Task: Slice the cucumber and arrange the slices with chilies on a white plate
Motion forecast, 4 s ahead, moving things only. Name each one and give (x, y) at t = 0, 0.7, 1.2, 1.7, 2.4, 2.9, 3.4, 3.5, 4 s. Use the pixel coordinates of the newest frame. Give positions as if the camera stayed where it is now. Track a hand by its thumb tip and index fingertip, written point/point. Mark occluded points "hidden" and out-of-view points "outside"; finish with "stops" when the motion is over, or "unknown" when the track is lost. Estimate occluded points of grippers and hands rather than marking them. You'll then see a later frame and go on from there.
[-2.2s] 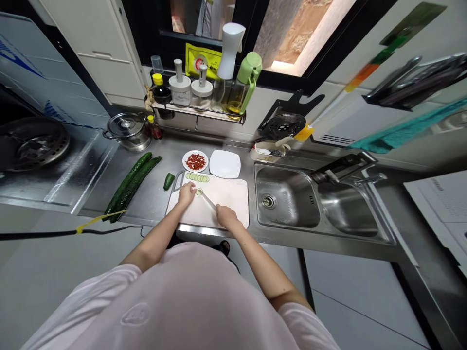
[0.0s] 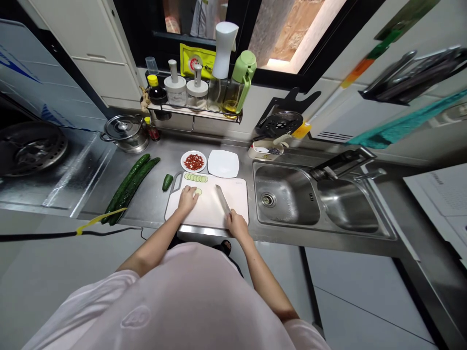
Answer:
round cucumber slice: (198, 193) (199, 192) (188, 184) stops
round cucumber slice: hidden hidden hidden (205, 180) (205, 179) (205, 179) (204, 186) (203, 190) (202, 194)
left hand: (197, 194)/(197, 188) (198, 191)/(197, 190) (187, 183)/(186, 183) (186, 183)/(185, 181) (206, 182)/(206, 174) (203, 179)/(206, 178) (201, 186)/(202, 183) (200, 189)/(201, 186) (197, 196)/(199, 191)

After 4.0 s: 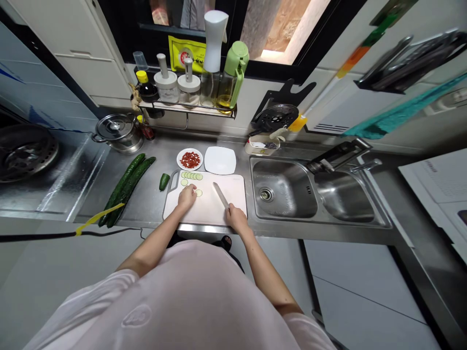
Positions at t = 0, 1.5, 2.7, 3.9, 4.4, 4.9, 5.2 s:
kitchen knife: (223, 200) (215, 206) (214, 206) (213, 204) (215, 205) (212, 202) (212, 202)
right hand: (228, 209)/(229, 209) (225, 215)/(223, 215) (224, 215)/(222, 214) (223, 211)/(221, 210) (225, 214)/(223, 212) (222, 211)/(219, 209) (221, 211)/(219, 209)

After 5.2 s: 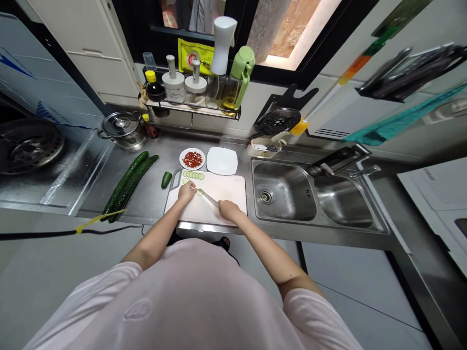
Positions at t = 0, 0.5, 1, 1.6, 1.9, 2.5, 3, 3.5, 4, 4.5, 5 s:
kitchen knife: (213, 201) (215, 203) (217, 206) (217, 207) (213, 203) (216, 206) (230, 199) (226, 201) stops
round cucumber slice: (199, 193) (199, 193) (199, 193) (199, 193) (199, 193) (199, 193) (200, 191) (201, 192) (201, 192) (189, 184) (187, 184)
left hand: (196, 189)/(194, 188) (196, 190)/(194, 188) (196, 189)/(194, 188) (195, 192)/(197, 188) (195, 192)/(197, 188) (197, 192)/(197, 189) (198, 191)/(197, 189) (199, 191)/(199, 189) (198, 190)/(197, 190) (188, 182)/(187, 183) (184, 183)/(184, 182)
right hand: (222, 210)/(220, 208) (223, 211)/(221, 210) (227, 216)/(225, 214) (226, 216)/(224, 214) (223, 211)/(221, 210) (227, 216)/(224, 214) (232, 207)/(232, 210) (229, 208)/(228, 210) stops

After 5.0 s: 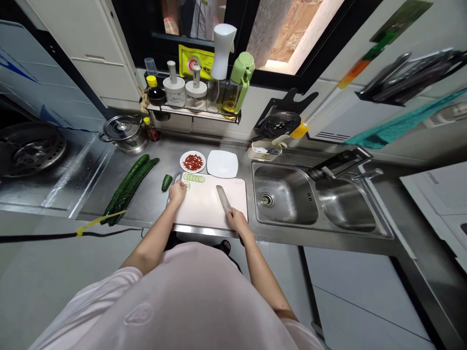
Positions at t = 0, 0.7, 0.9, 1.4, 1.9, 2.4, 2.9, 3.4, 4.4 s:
kitchen knife: (225, 205) (225, 205) (225, 205) (226, 205) (227, 205) (226, 204) (226, 204) (226, 204) (218, 210)
round cucumber slice: (202, 179) (202, 179) (202, 179) (202, 179) (202, 179) (203, 183) (203, 193) stops
left hand: (185, 186)/(185, 185) (185, 186)/(184, 186) (187, 185)/(186, 184) (201, 181)/(199, 177) (200, 181)/(200, 178) (199, 183)/(201, 181) (202, 190)/(204, 190) (199, 190)/(201, 189) (200, 191)/(199, 190)

